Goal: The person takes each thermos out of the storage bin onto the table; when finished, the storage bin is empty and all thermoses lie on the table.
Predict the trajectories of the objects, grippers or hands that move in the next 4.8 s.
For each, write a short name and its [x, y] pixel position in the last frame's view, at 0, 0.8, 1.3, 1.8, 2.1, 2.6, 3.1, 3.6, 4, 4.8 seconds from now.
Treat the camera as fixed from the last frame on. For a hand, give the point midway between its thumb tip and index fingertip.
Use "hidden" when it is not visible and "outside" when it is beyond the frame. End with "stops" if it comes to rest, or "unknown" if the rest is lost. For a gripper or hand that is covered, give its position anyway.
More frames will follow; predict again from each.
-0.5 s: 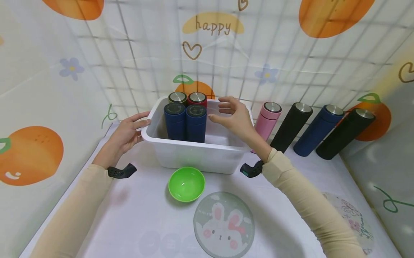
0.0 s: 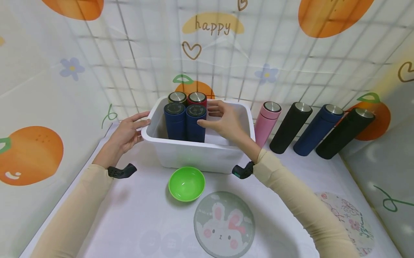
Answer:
blue thermos with dark lid: [196, 124] [197, 124] [198, 126] [200, 125] [204, 123] [213, 116] [227, 107] [240, 99] [255, 96] [286, 96]
right hand: [201, 113] [197, 117] [195, 119] [198, 117] [202, 112] [215, 101] [232, 90] [248, 81] [266, 76] [302, 76]

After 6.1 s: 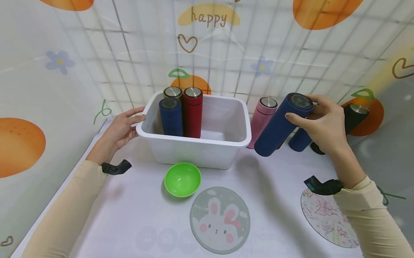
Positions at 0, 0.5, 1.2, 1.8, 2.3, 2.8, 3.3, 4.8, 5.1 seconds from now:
blue thermos with dark lid: [282, 125] [271, 136] [264, 142] [264, 143] [264, 144] [251, 145] stops
right hand: [292, 107] [278, 118] [271, 125] [272, 126] [273, 124] [275, 115] [266, 101] [227, 79] [219, 80]

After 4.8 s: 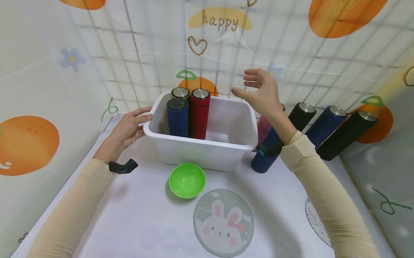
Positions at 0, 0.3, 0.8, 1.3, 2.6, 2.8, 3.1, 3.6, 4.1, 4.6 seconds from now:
red thermos: [199, 115] [199, 115] [199, 115] [199, 115] [201, 115] [201, 116] [204, 116] [208, 106] [217, 96] [227, 88]
right hand: [237, 81] [228, 82] [219, 83] [209, 88] [200, 100] [200, 101] [202, 101] [208, 89] [219, 78] [234, 69]

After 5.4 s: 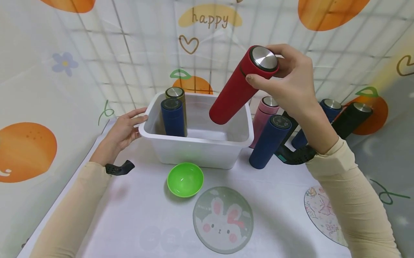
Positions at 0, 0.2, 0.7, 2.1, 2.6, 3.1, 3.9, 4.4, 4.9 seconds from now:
red thermos: [241, 85] [248, 87] [267, 95] [306, 128] [315, 140] [319, 150] [313, 146] [305, 142] [296, 141]
right hand: [253, 63] [261, 63] [284, 74] [330, 108] [335, 121] [335, 132] [328, 129] [318, 124] [306, 124]

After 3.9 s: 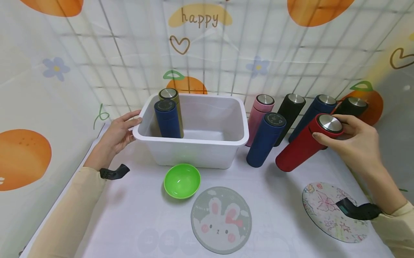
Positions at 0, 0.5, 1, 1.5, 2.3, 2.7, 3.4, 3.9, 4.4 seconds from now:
red thermos: [307, 143] [298, 139] [288, 139] stops
right hand: [322, 126] [312, 120] [301, 121] [298, 121] [304, 117] [311, 107] [306, 93] [289, 87] [269, 86]

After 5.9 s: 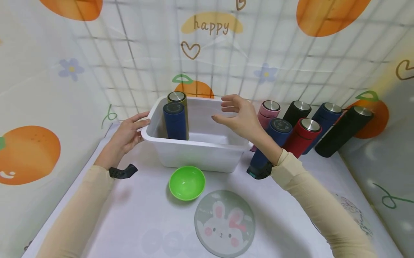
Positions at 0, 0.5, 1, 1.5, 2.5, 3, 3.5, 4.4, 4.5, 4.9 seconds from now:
blue thermos with dark lid: [175, 121] [175, 121] [175, 121] [175, 121] [177, 123] [177, 123] [178, 124] [188, 112] [191, 111] [205, 104]
right hand: [216, 108] [199, 114] [185, 115] [176, 114] [176, 114] [174, 114] [174, 118] [190, 100] [194, 97] [211, 89]

